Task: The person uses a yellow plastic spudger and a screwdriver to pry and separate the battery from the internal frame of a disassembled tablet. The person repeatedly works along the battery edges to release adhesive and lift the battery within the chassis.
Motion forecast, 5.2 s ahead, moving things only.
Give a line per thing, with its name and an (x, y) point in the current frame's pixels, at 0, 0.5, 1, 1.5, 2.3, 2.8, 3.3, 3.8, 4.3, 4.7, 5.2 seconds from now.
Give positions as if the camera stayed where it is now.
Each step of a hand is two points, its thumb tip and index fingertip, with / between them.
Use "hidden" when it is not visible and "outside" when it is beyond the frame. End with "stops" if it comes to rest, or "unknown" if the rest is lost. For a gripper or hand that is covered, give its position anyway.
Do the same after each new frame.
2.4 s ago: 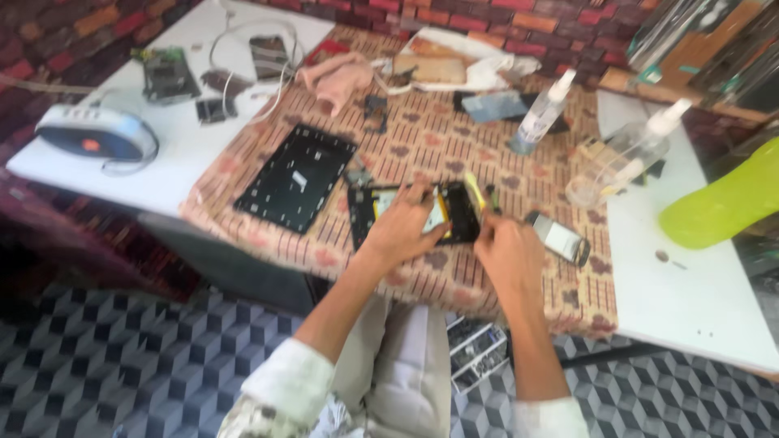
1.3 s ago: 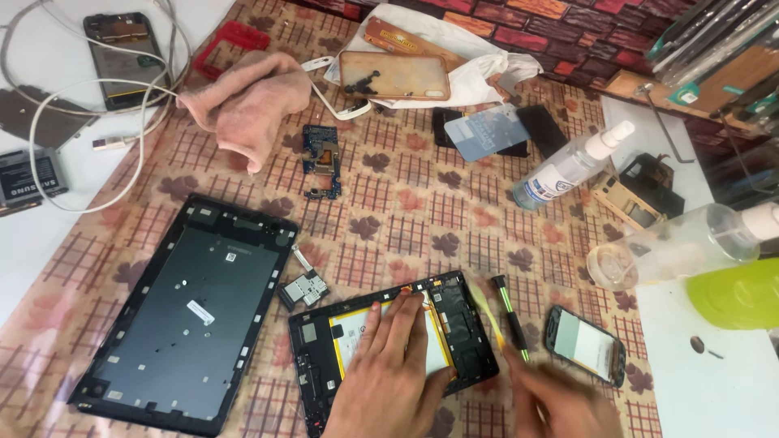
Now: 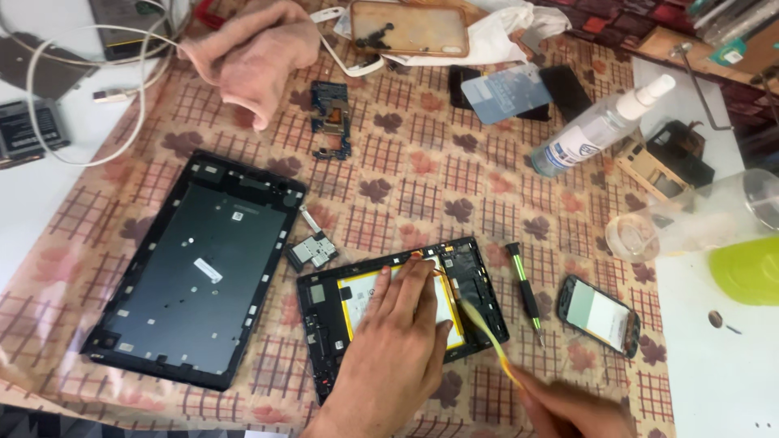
yellow toothbrush: (505, 363) (501, 363) (480, 329) (509, 360) (477, 339) (487, 357) (495, 356) (495, 365) (510, 391) (501, 381) (500, 343)
left hand: (446, 331)/(427, 284) (445, 334)/(438, 280) (450, 328)/(449, 286) (449, 334)/(454, 289) (449, 323)/(443, 302) stops
right hand: (526, 393)/(509, 362) (522, 395)/(512, 364) (508, 380)/(498, 345) (519, 393)/(510, 364) (501, 390)/(480, 344) (517, 411)/(496, 369) (516, 403)/(500, 363) (520, 417)/(500, 379) outside/(510, 406) (518, 431)/(502, 388) (522, 383)/(505, 344)

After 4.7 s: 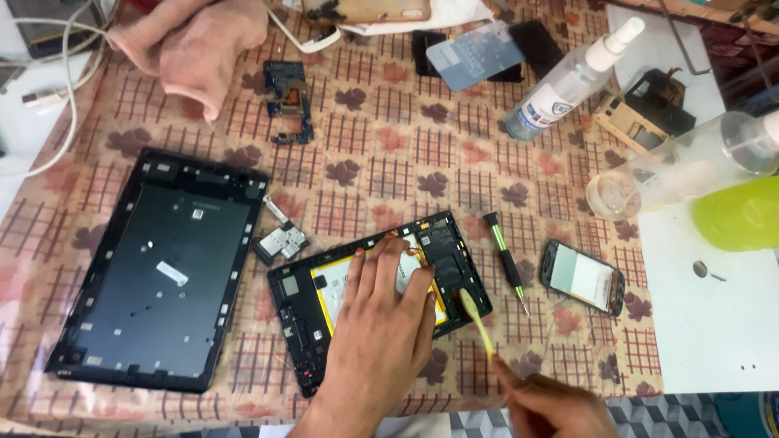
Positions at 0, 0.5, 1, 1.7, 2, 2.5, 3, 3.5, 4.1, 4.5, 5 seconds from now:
yellow toothbrush: (491, 353) (488, 316) (483, 291) (517, 349) (494, 300) (517, 344) (486, 313) (502, 306) (500, 299) (518, 320) (515, 314)
left hand: (430, 302)/(422, 277) (430, 304)/(424, 277) (391, 366)/(395, 325) (410, 337)/(401, 295) (425, 341)/(413, 295) (434, 344)/(415, 293) (440, 334)/(407, 273) (434, 336)/(415, 277) stops
right hand: (509, 400)/(491, 360) (511, 353)/(492, 317) (495, 326)/(490, 294) (522, 399)/(491, 350) (512, 350)/(499, 307) (534, 388)/(521, 346) (507, 368)/(496, 322) (522, 354)/(504, 305) (524, 354)/(509, 309) (542, 367)/(516, 324) (538, 366)/(513, 321)

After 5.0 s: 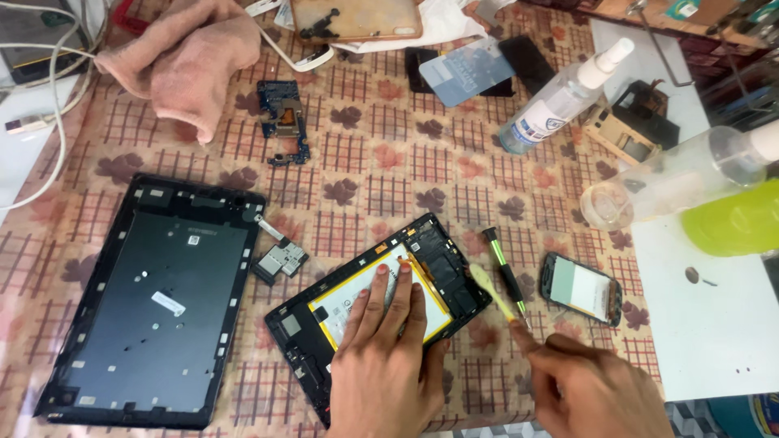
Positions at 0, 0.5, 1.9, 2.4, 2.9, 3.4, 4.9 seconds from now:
yellow toothbrush: (511, 320) (508, 325) (535, 211) stops
green and black screwdriver: (506, 273) (506, 273) (501, 268) (541, 305) (521, 307) stops
left hand: (436, 349)/(413, 291) (439, 344)/(413, 289) (406, 315)/(402, 307) (444, 346)/(414, 292) stops
right hand: (537, 372)/(511, 328) (541, 380)/(515, 335) (517, 304)/(524, 272) (530, 308)/(546, 299) (508, 301)/(522, 290) (514, 308)/(530, 296) (509, 306)/(524, 291)

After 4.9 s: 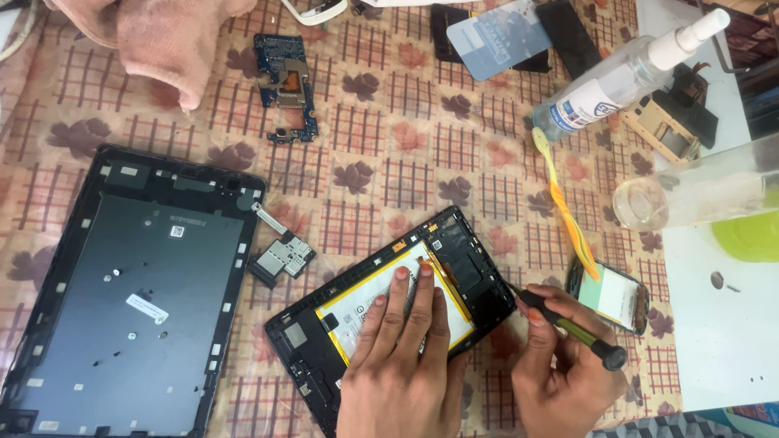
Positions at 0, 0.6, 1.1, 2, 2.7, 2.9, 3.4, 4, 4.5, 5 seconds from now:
green and black screwdriver: (567, 326) (578, 330) (586, 333) (586, 334) (605, 357) (598, 345) (561, 342) (579, 344) (576, 304) (545, 310)
right hand: (534, 311)/(555, 298) (546, 311)/(568, 302) (550, 315)/(570, 308) (550, 321)/(570, 313) (564, 333)/(592, 325) (559, 324)/(577, 319) (532, 316)/(555, 310) (544, 319)/(570, 309) (547, 300)/(561, 288) (530, 301)/(539, 291)

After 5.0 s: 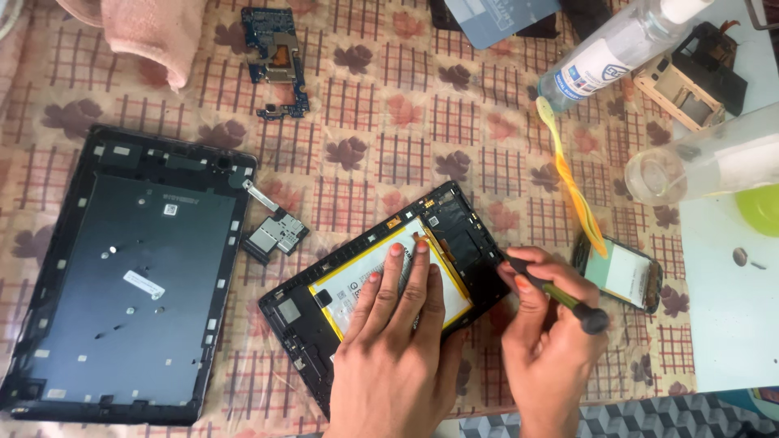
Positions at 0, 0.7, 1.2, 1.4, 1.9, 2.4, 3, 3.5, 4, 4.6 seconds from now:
yellow toothbrush: (567, 178) (571, 191) (544, 316) (529, 299) (535, 307) (536, 304) (533, 299) (530, 237) (588, 241) (574, 251)
green and black screwdriver: (550, 288) (504, 230) (504, 230) (504, 230) (504, 230) (504, 230) (504, 230) (504, 230) (504, 230) (587, 233)
left hand: (457, 333)/(430, 268) (457, 339)/(430, 273) (454, 335)/(428, 274) (456, 336)/(427, 273) (452, 332)/(425, 268) (454, 329)/(430, 266) (453, 328)/(428, 266) (457, 330)/(433, 266) (452, 347)/(432, 279) (427, 394)/(384, 227)
right hand: (532, 278)/(542, 268) (593, 220)/(598, 188) (557, 349)/(548, 298) (549, 333)/(537, 283) (550, 342)/(536, 284) (564, 358)/(544, 296) (568, 360)/(545, 315) (553, 302)/(537, 243) (601, 270)/(615, 235) (610, 290)/(612, 266)

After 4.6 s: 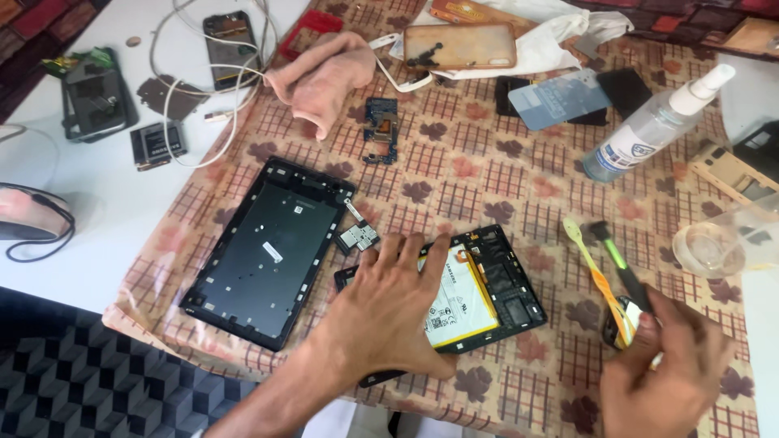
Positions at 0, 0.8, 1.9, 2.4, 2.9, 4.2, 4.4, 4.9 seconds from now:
yellow toothbrush: (601, 282) (601, 282) (603, 271) (411, 327) (429, 315) (537, 299) (539, 298) (580, 292)
green and black screwdriver: (627, 276) (745, 303) (555, 269) stops
open tablet chassis with battery: (438, 302) (460, 311) (460, 308) (460, 308) (460, 308) (449, 303) stops
left hand: (453, 366)/(433, 228) (447, 371)/(438, 242) (283, 361)/(325, 262) (242, 301)/(302, 235) (249, 305)/(310, 234) (382, 306)/(374, 252) (421, 319)/(394, 260) (491, 263)/(483, 262)
right hand: (651, 331)/(650, 306) (706, 330)/(733, 315) (612, 304)/(622, 285) (432, 369)/(427, 340) (434, 346)/(430, 321) (542, 345)/(529, 324) (549, 349)/(545, 301) (577, 316)/(589, 291)

